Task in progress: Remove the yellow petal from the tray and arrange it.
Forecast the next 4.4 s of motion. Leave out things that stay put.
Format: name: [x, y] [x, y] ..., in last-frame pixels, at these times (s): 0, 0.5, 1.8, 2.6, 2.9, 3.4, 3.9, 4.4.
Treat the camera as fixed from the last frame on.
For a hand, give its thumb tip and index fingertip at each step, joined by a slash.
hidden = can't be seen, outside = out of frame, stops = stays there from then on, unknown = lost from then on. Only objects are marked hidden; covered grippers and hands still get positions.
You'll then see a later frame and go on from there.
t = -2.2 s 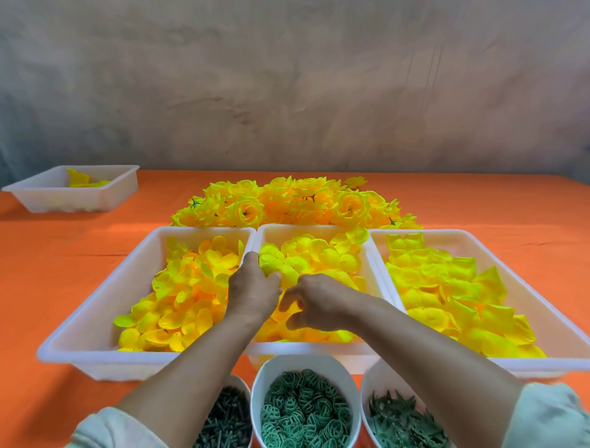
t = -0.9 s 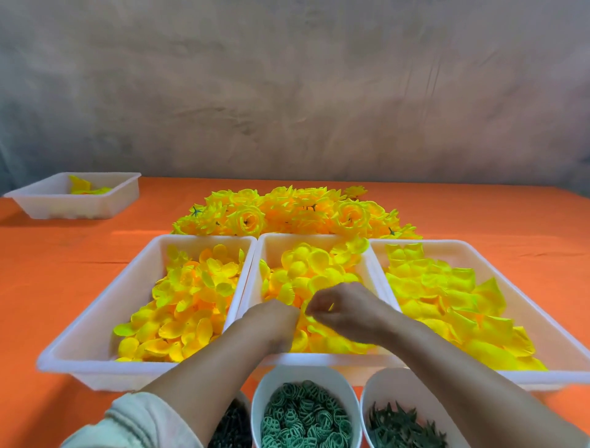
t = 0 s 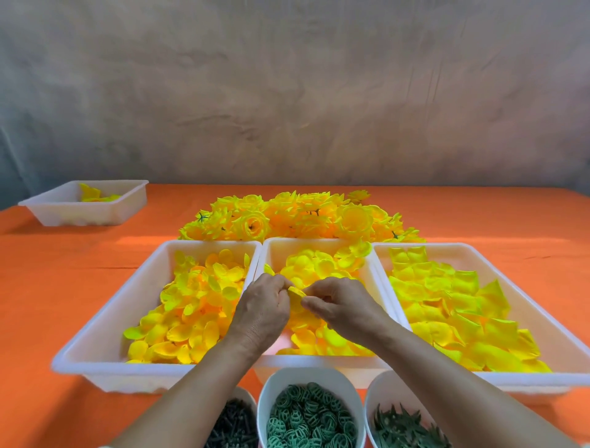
stack of round yellow petals: [295, 292] [287, 289] [290, 297] [293, 280] [288, 274] [294, 280] stops
left hand: [282, 288]/[291, 286] [295, 269]/[300, 282] [298, 274]/[314, 282] [270, 254]/[307, 283] [297, 275]/[299, 284] [295, 273]/[309, 288] [293, 270]/[306, 291] [279, 267]/[298, 295]
right hand: [302, 297]/[302, 304] [294, 297]/[292, 296] [298, 269]/[293, 294] [300, 294]/[315, 302] [286, 292]/[298, 296] [294, 281]/[300, 296] [303, 274]/[298, 291] [299, 297]/[284, 273]

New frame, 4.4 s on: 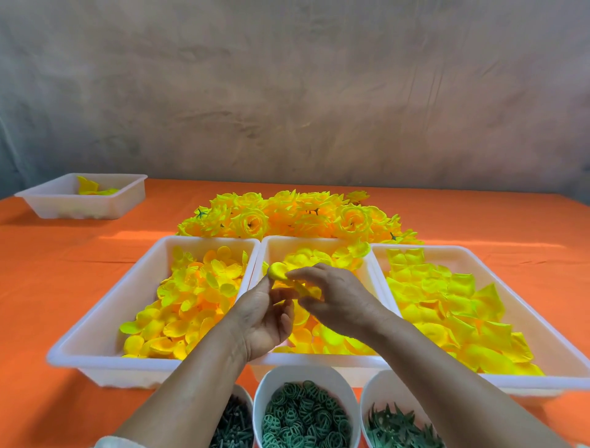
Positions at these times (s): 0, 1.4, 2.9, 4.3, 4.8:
stack of round yellow petals: [291, 280] [297, 289] [290, 277] [294, 292] [297, 289]
left hand: [278, 265]/[296, 293] [296, 280]/[301, 282] [295, 277]/[294, 271] [294, 279]/[301, 285] [291, 274]/[302, 285]
right hand: [297, 295]/[283, 270] [295, 283]/[305, 299] [286, 281]/[310, 302] [288, 278]/[302, 298] [299, 279]/[298, 297]

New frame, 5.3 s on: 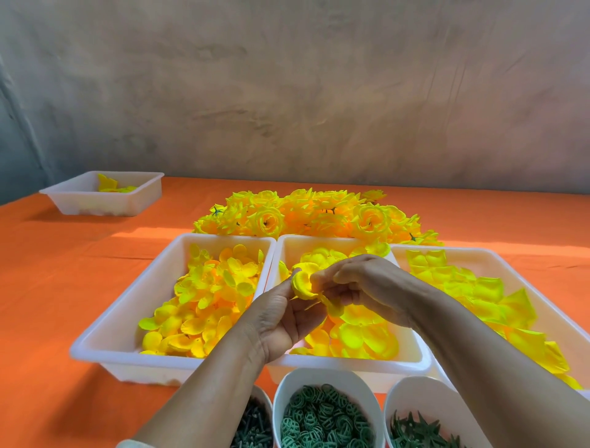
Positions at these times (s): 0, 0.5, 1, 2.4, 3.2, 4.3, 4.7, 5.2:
stack of round yellow petals: [309, 285] [311, 274] [308, 286] [316, 296] [319, 290] [315, 290] [317, 295] [319, 301]
left hand: [307, 270]/[321, 284] [293, 266]/[322, 285] [316, 276]/[321, 289] [318, 285]/[322, 288] [321, 293]/[322, 291] [320, 294]/[321, 288] [320, 294]/[318, 292] [329, 298]/[321, 293]
right hand: [328, 279]/[311, 285] [319, 291]/[323, 271] [307, 285]/[308, 293] [313, 307]/[316, 292] [315, 299]/[317, 295] [323, 295]/[322, 293] [332, 289]/[327, 291] [325, 298]/[337, 304]

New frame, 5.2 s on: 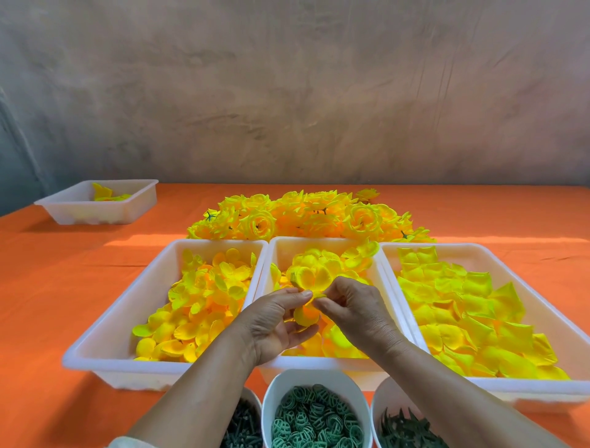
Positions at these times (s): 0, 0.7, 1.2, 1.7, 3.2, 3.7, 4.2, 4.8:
stack of round yellow petals: [308, 301] [305, 298] [307, 296] [297, 296] [309, 295] [311, 295] [307, 301] [307, 304]
yellow fabric petal: hidden [327, 286] [358, 228] hidden hidden hidden hidden hidden
yellow fabric petal: hidden hidden hidden hidden hidden hidden [328, 287] [364, 226]
left hand: [317, 298]/[311, 293] [294, 297]/[307, 297] [293, 303]/[302, 296] [298, 307]/[306, 291] [304, 290]/[321, 286] [314, 304]/[324, 290] [301, 306]/[310, 296] [299, 306]/[308, 296]
right hand: [314, 299]/[326, 304] [340, 271]/[343, 286] [375, 227]/[374, 239] [304, 290]/[306, 287] [309, 303]/[314, 307] [321, 286]/[325, 293] [336, 271]/[339, 285] [379, 216]/[375, 225]

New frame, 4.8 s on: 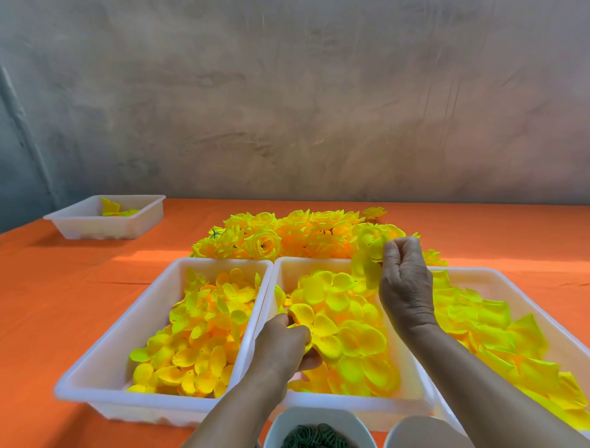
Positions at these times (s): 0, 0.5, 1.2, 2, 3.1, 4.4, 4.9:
stack of round yellow petals: [313, 332] [305, 322] [319, 325] [320, 329] [314, 328] [321, 326] [322, 326]
left hand: [304, 335]/[313, 324] [305, 327]/[314, 317] [308, 298]/[332, 307] [311, 300]/[335, 312] [303, 335]/[312, 320] [319, 324]/[331, 331] [317, 336]/[336, 327]
right hand: [388, 241]/[384, 250] [313, 322]/[312, 323] [308, 350]/[313, 345] [318, 339]/[321, 343] [381, 282]/[377, 293] [309, 349]/[316, 334] [311, 351]/[317, 351]

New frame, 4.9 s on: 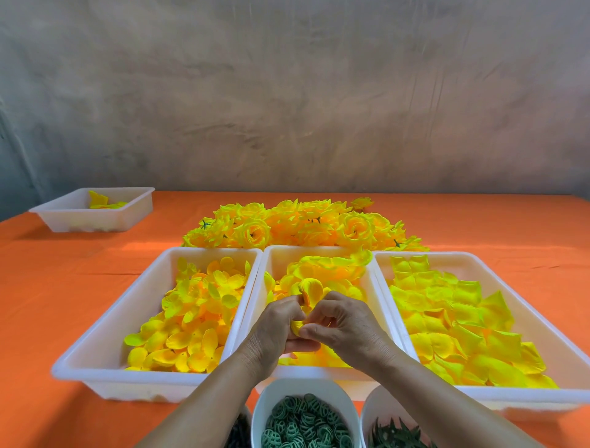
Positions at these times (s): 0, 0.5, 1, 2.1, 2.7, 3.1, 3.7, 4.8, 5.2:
stack of round yellow petals: [308, 306] [308, 308] [308, 308] [303, 311] [300, 339] hidden hidden hidden hidden
stack of pointed yellow petals: hidden hidden hidden hidden hidden [431, 352] [425, 341] [364, 301] [368, 298]
left hand: [303, 315]/[322, 307] [304, 302]/[323, 305] [308, 320]/[318, 313] [285, 312]/[296, 310] [280, 337]/[275, 319] [328, 329]/[333, 317] [367, 340]/[372, 340] [375, 304]/[388, 294] [379, 310]/[385, 305]
right hand: [298, 329]/[304, 329] [301, 325]/[304, 327] [314, 304]/[315, 317] [334, 279]/[338, 274] [373, 297]/[365, 290] [436, 329]/[426, 326] [418, 339]/[408, 326] [379, 324]/[375, 323] [379, 306]/[379, 298]

